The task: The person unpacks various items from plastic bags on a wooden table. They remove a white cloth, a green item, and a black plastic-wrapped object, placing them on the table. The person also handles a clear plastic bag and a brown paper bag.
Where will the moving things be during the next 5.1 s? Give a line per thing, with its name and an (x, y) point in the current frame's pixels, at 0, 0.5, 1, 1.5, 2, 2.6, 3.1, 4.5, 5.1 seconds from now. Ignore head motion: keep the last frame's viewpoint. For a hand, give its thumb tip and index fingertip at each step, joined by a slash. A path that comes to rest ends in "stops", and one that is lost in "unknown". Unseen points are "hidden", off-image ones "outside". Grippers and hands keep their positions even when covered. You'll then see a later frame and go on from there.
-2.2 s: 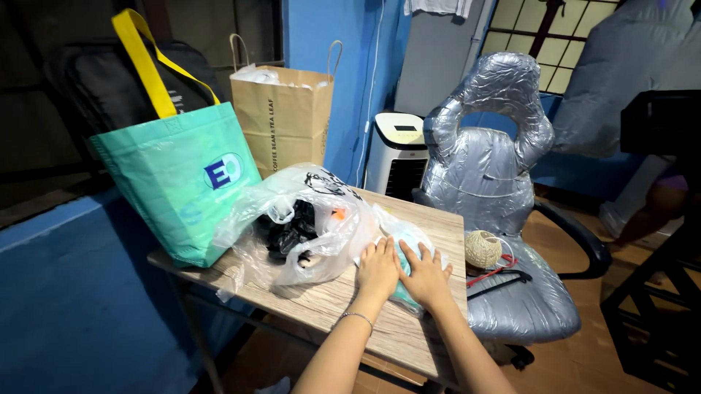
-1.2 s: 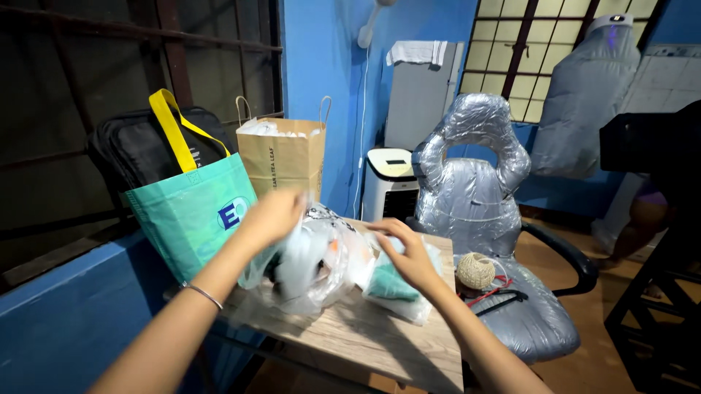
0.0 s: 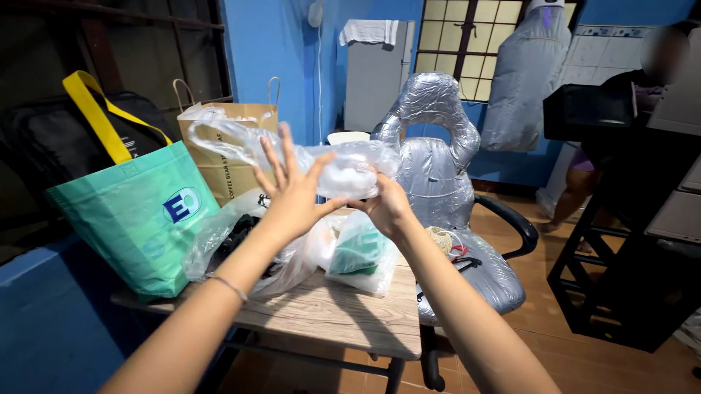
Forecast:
clear plastic bag: (318, 166) (326, 172) (349, 205) (318, 182) (314, 201) (288, 212) (278, 245) (289, 236) (255, 241)
left hand: (335, 196)/(324, 161) (286, 163)/(283, 142) (306, 156)/(308, 153) (252, 181)/(250, 176) (239, 168)/(231, 168) (250, 169)/(241, 162) (281, 186)/(278, 169) (218, 232)/(195, 220) (187, 179)/(178, 191)
right hand: (372, 172)/(357, 166) (381, 159)/(372, 162) (372, 162)/(352, 157) (409, 181)/(399, 180) (412, 170)/(402, 173) (326, 223)/(339, 195) (297, 184)/(306, 178) (378, 172)/(372, 170) (345, 215)/(361, 186)

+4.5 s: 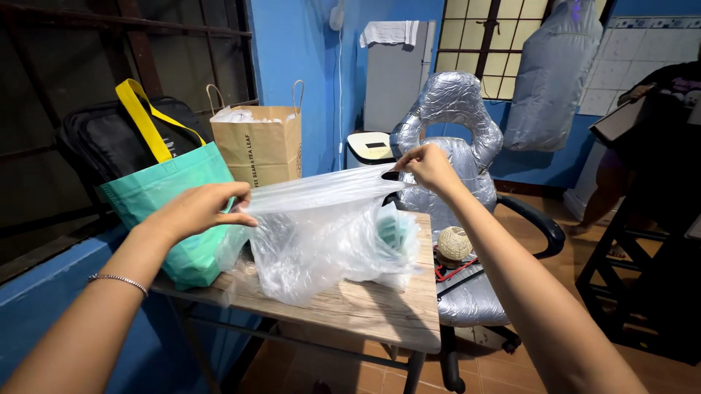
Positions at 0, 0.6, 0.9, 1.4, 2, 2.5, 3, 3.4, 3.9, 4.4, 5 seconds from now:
clear plastic bag: (318, 228) (285, 233) (280, 217) (294, 220) (293, 220) (329, 193) (353, 200) (347, 202) (326, 185) (316, 214) (349, 215)
left hand: (257, 221)/(236, 210) (227, 173)/(219, 185) (231, 174)/(215, 176) (241, 230)/(235, 235) (230, 194)/(226, 182) (287, 185)/(241, 157) (315, 195)/(311, 183) (329, 190)/(321, 182) (356, 192)/(347, 181) (299, 170)/(324, 176) (310, 172)/(350, 196)
right hand: (403, 167)/(397, 165) (372, 208)/(387, 180) (303, 313)/(324, 255) (341, 214)/(335, 215) (356, 224)/(363, 185) (357, 173)/(341, 162) (397, 175)/(384, 176) (366, 190)/(385, 176) (330, 232)/(338, 184) (343, 238)/(338, 216) (359, 202)/(359, 179)

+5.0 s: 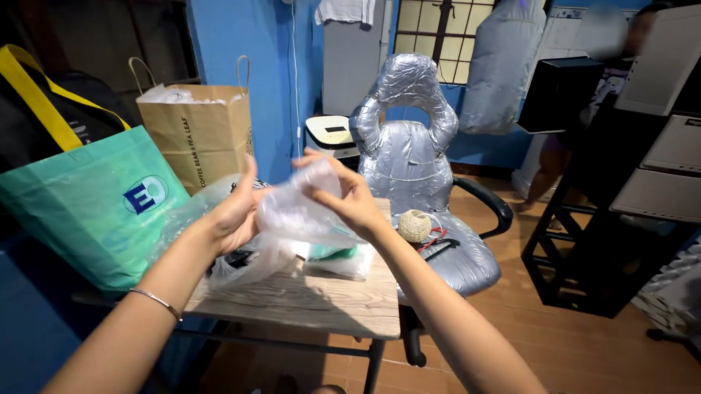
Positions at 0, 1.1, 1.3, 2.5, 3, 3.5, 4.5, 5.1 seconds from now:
clear plastic bag: (301, 208) (302, 188) (323, 189) (341, 224) (328, 235) stops
black plastic bag with white label: (235, 258) (235, 258) (235, 258) (235, 258) (235, 258) (235, 258) (229, 233) (227, 260)
left hand: (252, 163)/(300, 188) (300, 178)/(289, 160) (324, 192)/(317, 172) (357, 243)/(354, 224) (360, 248)/(345, 224) (352, 248)/(346, 230) (233, 251)/(209, 228) (229, 278)/(215, 231)
right hand: (308, 195)/(307, 169) (329, 234)/(336, 211) (331, 259)/(350, 226) (357, 215)/(363, 200) (344, 233)/(347, 222) (341, 235)/(344, 223) (325, 214)/(340, 187) (244, 271)/(241, 249)

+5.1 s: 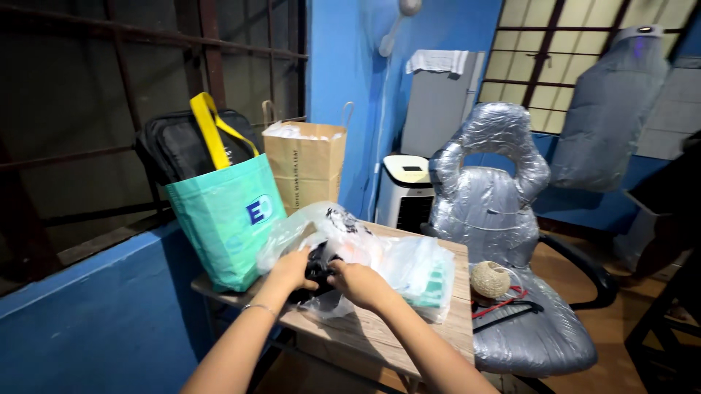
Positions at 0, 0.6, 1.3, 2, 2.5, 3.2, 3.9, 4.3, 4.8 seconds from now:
black plastic bag with white label: (315, 271) (345, 210) (375, 195) (382, 194) (367, 189) (332, 248) (306, 231) (320, 262) (352, 230)
left hand: (314, 288)/(309, 244) (313, 203)/(316, 186) (300, 181)/(295, 177) (294, 192)/(277, 174) (282, 156)/(281, 150) (309, 190)/(303, 173) (279, 136)/(275, 152) (287, 144)/(288, 156) (314, 206)/(308, 199)
right hand: (332, 284)/(332, 264) (396, 206)/(389, 195) (490, 177)/(481, 174) (511, 162)/(508, 172) (533, 158)/(531, 163) (447, 191)/(450, 178) (397, 217)/(399, 206) (394, 202)/(386, 195) (425, 192)/(409, 192)

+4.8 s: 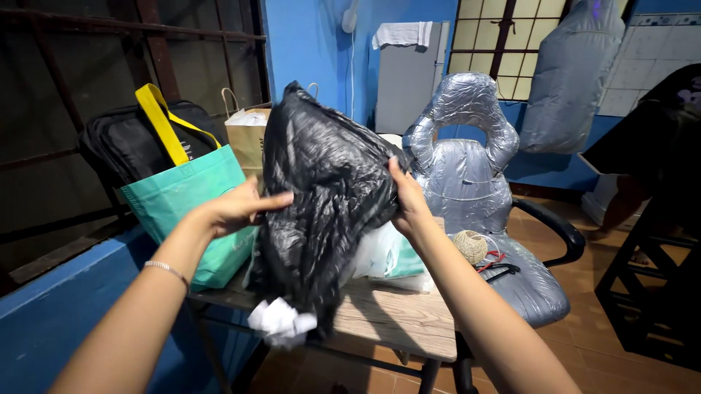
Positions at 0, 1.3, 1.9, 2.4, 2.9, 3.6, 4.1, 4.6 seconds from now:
black plastic bag with white label: (321, 208) (328, 161) (376, 221) (339, 237) (317, 239) (324, 216) (307, 249) (338, 206)
left hand: (278, 188)/(272, 182) (267, 117)/(253, 97) (308, 234)/(299, 160) (258, 223)/(281, 213) (237, 199)/(259, 185) (267, 216)/(272, 185) (265, 209)/(288, 183) (320, 208)/(297, 175)
right hand: (390, 162)/(374, 164) (402, 125)/(392, 114) (391, 162)/(386, 153) (387, 204)/(393, 157) (376, 205)/(376, 206) (387, 229)/(385, 211) (358, 235)/(353, 209) (379, 201)/(377, 189)

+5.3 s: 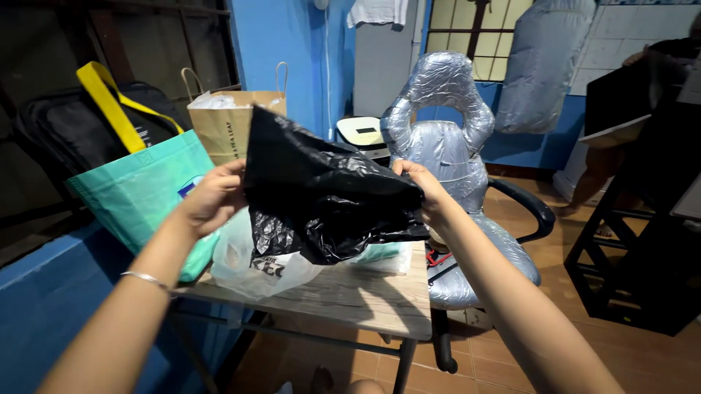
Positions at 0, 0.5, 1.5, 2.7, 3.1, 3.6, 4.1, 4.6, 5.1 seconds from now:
black plastic bag with white label: (326, 195) (336, 178) (310, 161) (382, 223) (386, 237) (384, 246) (378, 240) (377, 241) (368, 227)
translucent KFC plastic bag: (261, 263) (261, 263) (261, 263) (261, 263) (261, 263) (261, 263) (261, 263) (261, 263) (279, 223)
left hand: (250, 176)/(266, 162) (350, 241)/(364, 155) (281, 128)/(299, 142) (368, 205)/(359, 210) (375, 221)/(365, 211) (373, 223)/(372, 221) (365, 220)/(364, 221) (362, 221)/(357, 220) (278, 231)/(281, 231)
right hand: (391, 176)/(395, 177) (391, 160)/(378, 161) (365, 181)/(359, 169) (408, 207)/(402, 189) (369, 223)/(376, 206) (368, 228)/(383, 209) (364, 228)/(374, 211) (392, 217)/(390, 204) (345, 218)/(331, 210)

